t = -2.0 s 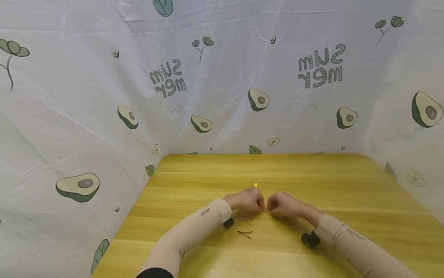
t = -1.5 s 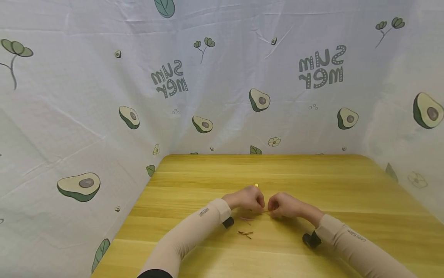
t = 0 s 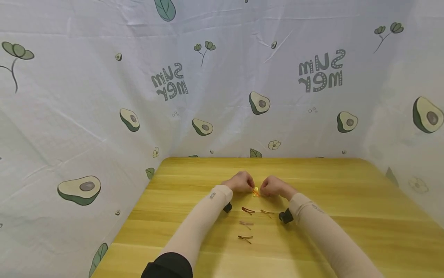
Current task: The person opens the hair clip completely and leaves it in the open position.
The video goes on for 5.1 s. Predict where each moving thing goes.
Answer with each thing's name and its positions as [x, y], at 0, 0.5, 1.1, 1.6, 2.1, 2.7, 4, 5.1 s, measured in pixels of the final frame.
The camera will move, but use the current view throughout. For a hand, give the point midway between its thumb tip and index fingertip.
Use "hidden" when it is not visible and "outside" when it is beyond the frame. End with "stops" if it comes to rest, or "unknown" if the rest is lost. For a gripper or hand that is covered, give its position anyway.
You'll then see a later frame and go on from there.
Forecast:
orange hair clip: [256, 193] [255, 193] [255, 193] [255, 193] [256, 192] [258, 193] [263, 196] [268, 218]
left hand: [261, 191] [260, 193] [260, 193] [259, 194] [262, 193] [264, 195] [269, 199] [273, 221]
right hand: [271, 195] [268, 198] [268, 197] [267, 196] [268, 193] [269, 195] [276, 199] [283, 223]

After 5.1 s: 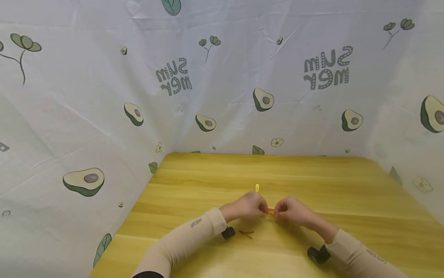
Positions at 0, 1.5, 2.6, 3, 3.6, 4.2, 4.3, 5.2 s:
orange hair clip: [270, 215] [270, 225] stops
left hand: [275, 218] [271, 228] [262, 196] [263, 196] [263, 194] [262, 194] [261, 194] [261, 189]
right hand: [285, 220] [285, 230] [272, 191] [268, 186] stops

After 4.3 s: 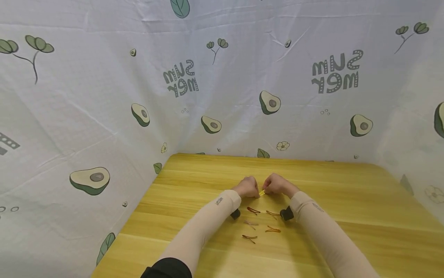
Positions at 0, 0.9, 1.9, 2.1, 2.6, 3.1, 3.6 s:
yellow hair clip: [262, 193] [260, 191] [268, 204] [268, 208] [268, 213] [270, 222] [272, 230]
left hand: [266, 198] [266, 192] [273, 206] [273, 209] [272, 214] [275, 225] [277, 234]
right hand: [274, 193] [274, 193] [281, 208] [281, 211] [281, 216] [283, 224] [287, 235]

